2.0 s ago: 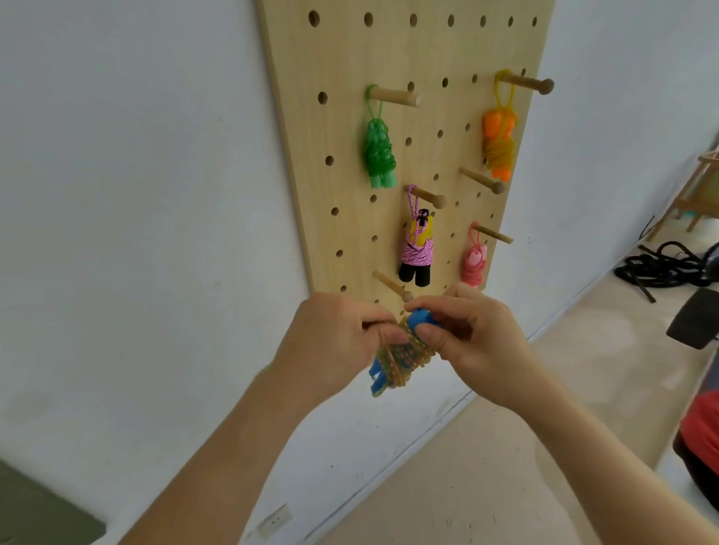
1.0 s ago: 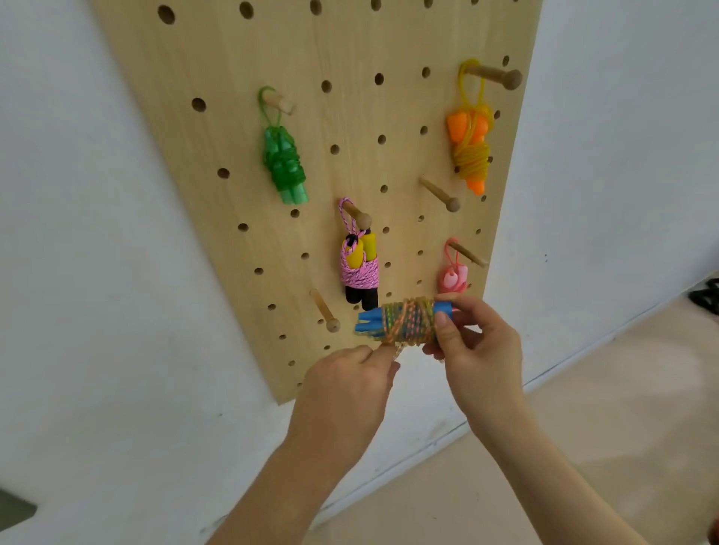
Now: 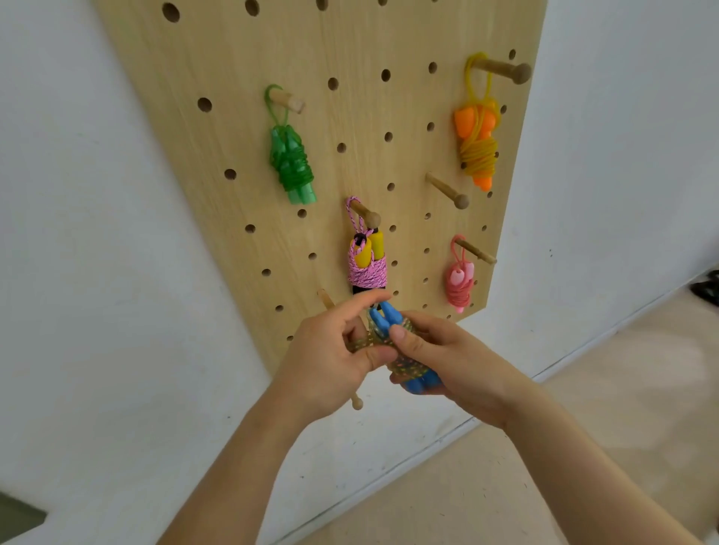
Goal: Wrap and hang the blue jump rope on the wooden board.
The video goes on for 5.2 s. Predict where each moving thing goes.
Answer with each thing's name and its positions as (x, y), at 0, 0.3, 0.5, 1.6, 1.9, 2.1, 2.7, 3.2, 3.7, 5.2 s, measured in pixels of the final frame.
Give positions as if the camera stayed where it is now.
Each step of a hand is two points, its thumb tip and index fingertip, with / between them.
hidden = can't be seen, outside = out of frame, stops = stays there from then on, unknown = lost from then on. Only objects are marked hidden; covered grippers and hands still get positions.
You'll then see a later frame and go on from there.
blue-handled jump rope with multicolored cord: (400, 347) (412, 327) (416, 327) (436, 357) (436, 360) (437, 357) (450, 343) (444, 341) (439, 342) (419, 373)
left hand: (394, 348)/(395, 285) (388, 338)/(386, 292) (379, 334)/(379, 329) (367, 309)/(382, 299) (377, 316)/(398, 310) (404, 330)/(418, 316) (395, 342)/(406, 335) (421, 354)/(424, 352) (408, 332)/(403, 307) (414, 367)/(375, 382)
right hand: (388, 331)/(372, 333) (388, 332)/(385, 321) (397, 336)/(394, 323) (431, 354)/(411, 347) (432, 361)/(412, 352) (431, 357)/(410, 348) (439, 335)/(417, 335) (416, 340)/(423, 326) (416, 341)/(428, 321) (436, 355)/(420, 350)

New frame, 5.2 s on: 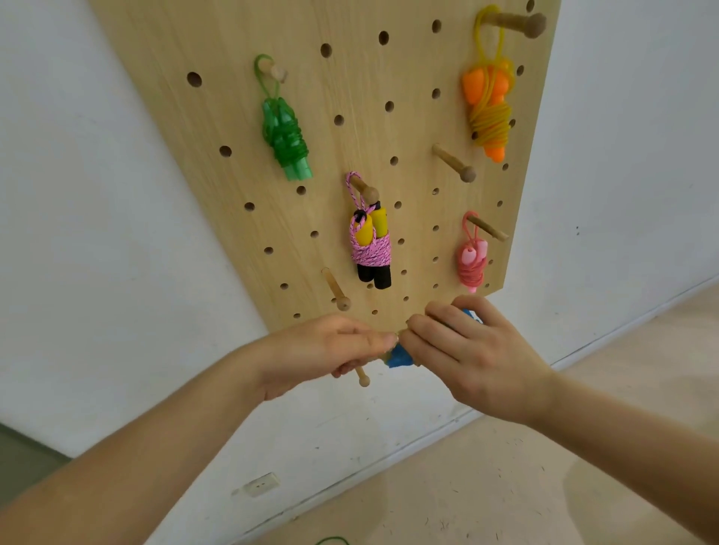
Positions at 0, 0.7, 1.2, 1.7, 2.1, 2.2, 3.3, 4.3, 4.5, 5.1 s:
blue-handled jump rope with multicolored cord: (404, 351) (429, 344) (478, 283) (472, 208) (398, 183) (376, 201) (340, 330) (322, 296) (321, 288) (328, 301)
left hand: (398, 344)/(357, 358) (414, 267)/(388, 298) (437, 196)/(403, 210) (424, 132)/(415, 136) (367, 84)/(374, 101) (349, 105)/(353, 119) (342, 298)/(347, 289) (323, 278)/(328, 271) (337, 282)/(328, 262) (342, 301)/(340, 288)
right hand: (425, 332)/(410, 328) (431, 326)/(393, 327) (416, 217)/(414, 223) (439, 139)/(433, 149) (361, 119)/(362, 133) (351, 131)/(344, 151) (355, 312)/(348, 312) (349, 275)/(332, 285) (336, 265)/(324, 276) (342, 302)/(328, 300)

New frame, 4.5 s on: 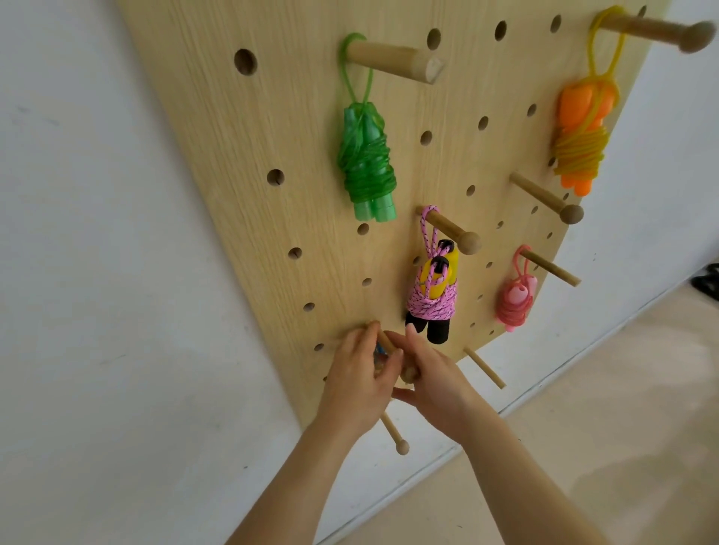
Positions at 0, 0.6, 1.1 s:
blue-handled jump rope with multicolored cord: (383, 358) (398, 379) (391, 378)
left hand: (400, 346)/(378, 314) (411, 375)/(400, 352) outside
right hand: (401, 326)/(376, 336) (408, 374)/(393, 373) (357, 439)/(336, 413)

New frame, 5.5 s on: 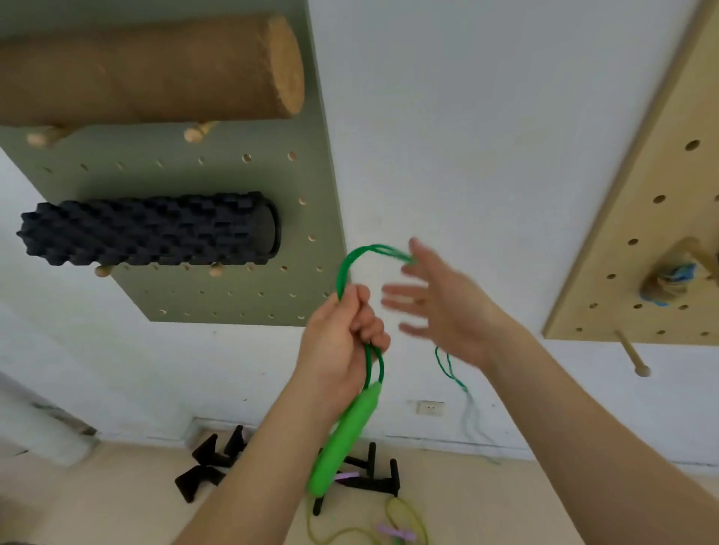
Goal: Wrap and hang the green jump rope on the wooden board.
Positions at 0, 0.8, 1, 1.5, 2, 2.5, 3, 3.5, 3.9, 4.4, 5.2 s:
green jump rope with bright green handles: (359, 405) (459, 382) (522, 383) outside outside outside outside outside outside outside outside
left hand: (355, 288)/(367, 300) (432, 243)/(435, 247) (485, 240)/(498, 241) outside outside outside outside outside outside outside outside
right hand: (401, 248)/(385, 274) (471, 365)/(436, 341) (514, 382)/(485, 357) outside outside outside outside outside outside outside outside

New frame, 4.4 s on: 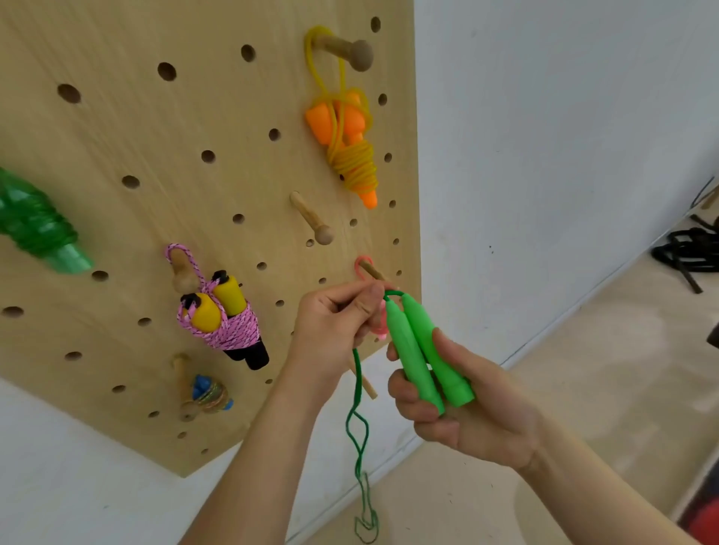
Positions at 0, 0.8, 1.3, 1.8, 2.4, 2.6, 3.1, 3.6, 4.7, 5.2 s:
green jump rope with bright green handles: (425, 354) (397, 333) (389, 336) (381, 372) (388, 327) (382, 329) (378, 332) (372, 339) (368, 399) (374, 380)
left hand: (380, 285)/(400, 290) (385, 369)/(405, 366) (400, 365)/(398, 362) (381, 357)/(366, 347) (366, 347)/(376, 336) (351, 347)/(374, 346) (360, 338)/(371, 366) (364, 338)/(359, 386) (365, 375)/(371, 362) (350, 373)/(376, 396)
right hand: (424, 343)/(390, 359) (390, 367)/(388, 313) (389, 357)/(380, 303) (396, 392)/(391, 381) (396, 367)/(392, 365) (388, 365)/(376, 359) (380, 364)/(394, 363) (362, 358)/(362, 325) (373, 412)/(384, 384) (371, 392)/(396, 400)

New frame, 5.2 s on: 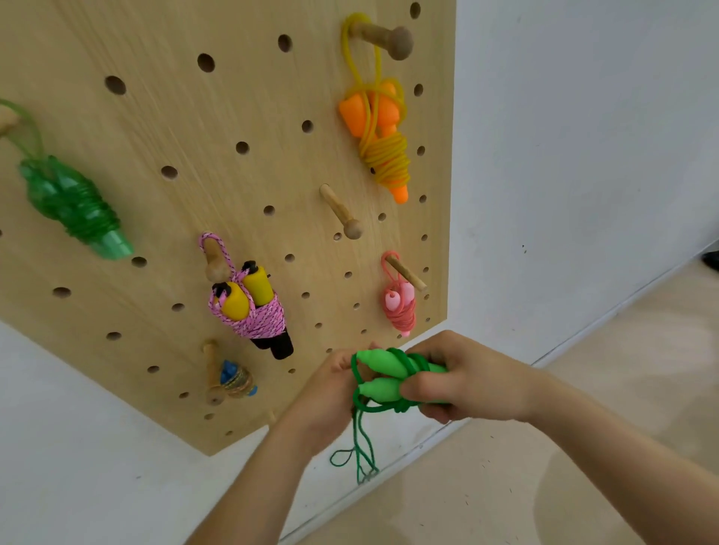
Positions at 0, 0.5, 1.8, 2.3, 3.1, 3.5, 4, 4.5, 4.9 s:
green jump rope with bright green handles: (399, 379) (409, 350) (412, 391) (403, 361) (383, 355) (378, 404) (382, 396) (373, 342) (369, 375)
left hand: (373, 370)/(400, 395) (387, 391)/(393, 402) (400, 392)/(407, 379) (395, 356)/(381, 360) (339, 460)/(364, 442) (382, 378)/(355, 383) (377, 358)/(377, 378) (393, 399)/(391, 379) (341, 428)/(368, 407)
right hand: (396, 392)/(421, 401) (403, 364)/(422, 348) (391, 408)/(404, 390) (389, 389)/(387, 357) (411, 318)/(412, 349) (379, 328)/(410, 366) (377, 302)/(401, 360) (408, 290)/(410, 335) (382, 307)/(389, 345)

